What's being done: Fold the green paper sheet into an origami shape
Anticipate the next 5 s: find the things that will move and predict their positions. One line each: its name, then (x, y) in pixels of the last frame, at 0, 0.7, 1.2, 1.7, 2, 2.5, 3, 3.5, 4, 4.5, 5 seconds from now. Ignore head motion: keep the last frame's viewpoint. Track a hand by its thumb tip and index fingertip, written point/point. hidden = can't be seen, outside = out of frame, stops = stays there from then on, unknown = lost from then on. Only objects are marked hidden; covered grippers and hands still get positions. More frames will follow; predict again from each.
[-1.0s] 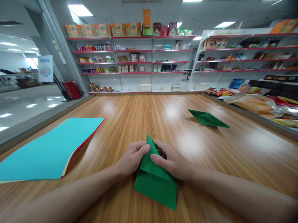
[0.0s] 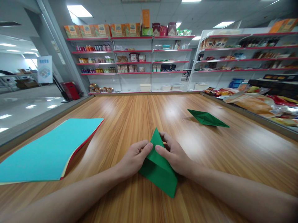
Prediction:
partly folded green paper: (159, 166) (158, 170) (164, 177) (164, 175) (162, 168) (164, 173) (168, 179) stops
left hand: (153, 144)/(148, 155) (154, 151)/(149, 161) (159, 157)/(149, 168) (161, 158)/(151, 170) (158, 150)/(151, 165) (158, 157)/(148, 169) (161, 162)/(151, 172) (162, 163)/(151, 172) (161, 161)/(152, 172) (162, 165)/(153, 175) (162, 162)/(154, 174)
right hand: (155, 145)/(154, 139) (160, 136)/(154, 142) (160, 138)/(155, 143) (154, 138)/(151, 144) (158, 136)/(154, 138) (159, 138)/(154, 141) (165, 133)/(159, 145) (164, 135)/(160, 147) (163, 142)/(158, 148) (165, 138)/(159, 151) (165, 144)/(160, 154)

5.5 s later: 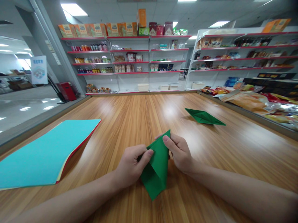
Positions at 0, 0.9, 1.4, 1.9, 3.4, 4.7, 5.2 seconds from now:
partly folded green paper: (157, 166) (156, 165) (157, 165) (157, 167) (167, 185) (158, 159) (160, 161)
left hand: (152, 151)/(144, 163) (149, 152)/(143, 164) (150, 153)/(145, 163) (149, 154)/(143, 164) (161, 168)/(144, 175) (149, 150)/(147, 162) (150, 151)/(147, 162)
right hand: (164, 136)/(158, 143) (162, 138)/(167, 151) (163, 137)/(169, 150) (164, 139)/(170, 152) (163, 134)/(159, 154) (164, 138)/(169, 150) (171, 137)/(164, 145)

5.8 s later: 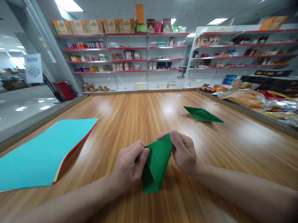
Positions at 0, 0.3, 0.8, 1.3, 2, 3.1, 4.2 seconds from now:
left hand: (147, 152)/(144, 163) (147, 151)/(145, 161) (148, 153)/(145, 163) (147, 153)/(144, 166) (146, 156)/(141, 168) (145, 155)/(142, 167) (145, 157)/(139, 168)
right hand: (173, 132)/(157, 140) (172, 130)/(158, 140) (163, 139)/(171, 154) (162, 139)/(172, 154) (162, 138)/(171, 154) (162, 141)/(172, 156) (159, 143)/(172, 157)

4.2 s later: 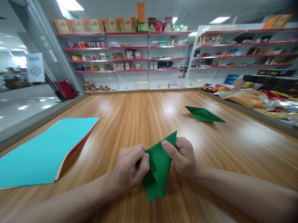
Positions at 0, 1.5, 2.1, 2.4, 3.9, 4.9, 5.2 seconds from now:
partly folded green paper: (158, 167) (147, 176) (146, 171) (144, 175) (138, 172) (143, 157) (142, 161)
left hand: (148, 156)/(142, 167) (143, 140)/(147, 146) (138, 138)/(144, 138) (136, 139)/(142, 141) (135, 144)/(139, 136) (140, 140)/(143, 131) (139, 147)/(144, 133)
right hand: (163, 142)/(175, 156) (150, 159)/(137, 149) (152, 161)/(137, 148) (148, 164)/(134, 151) (147, 167)/(132, 155) (145, 154)/(143, 130) (144, 158)/(143, 130)

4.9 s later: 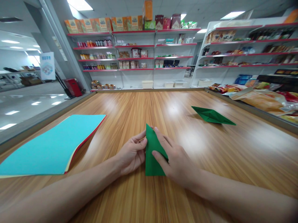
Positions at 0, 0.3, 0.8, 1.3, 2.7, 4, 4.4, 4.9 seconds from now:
partly folded green paper: (153, 155) (153, 159) (153, 159) (155, 155) (170, 154) (170, 154) (170, 155) (171, 158)
left hand: (150, 138)/(153, 129) (151, 144)/(154, 131) (150, 145)/(157, 144) (153, 142)/(157, 138) (154, 151)/(151, 163) (157, 153)/(152, 169) (156, 153)/(151, 169) (157, 152)/(152, 167)
right hand: (156, 152)/(154, 128) (155, 156)/(154, 128) (154, 156)/(155, 128) (156, 148)/(152, 130) (188, 129)/(172, 129) (176, 140)/(178, 149) (176, 138)/(184, 152) (177, 135)/(187, 151)

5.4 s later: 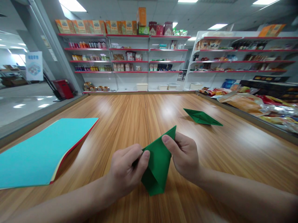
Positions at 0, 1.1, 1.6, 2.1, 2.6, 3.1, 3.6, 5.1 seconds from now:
partly folded green paper: (158, 164) (158, 166) (158, 167) (158, 179) (158, 186) (156, 187) (154, 184) (154, 173)
left hand: (146, 153)/(139, 168) (149, 155)/(140, 165) (153, 153)/(153, 157) (155, 160)/(149, 175) (157, 165)/(150, 181) (155, 165)/(147, 180) (154, 162)/(145, 176) (152, 155)/(150, 170)
right hand: (164, 137)/(170, 151) (164, 137)/(169, 151) (162, 137)/(166, 150) (155, 144)/(160, 156) (159, 137)/(168, 155) (157, 142)/(167, 159) (156, 144)/(165, 161) (156, 151)/(167, 168)

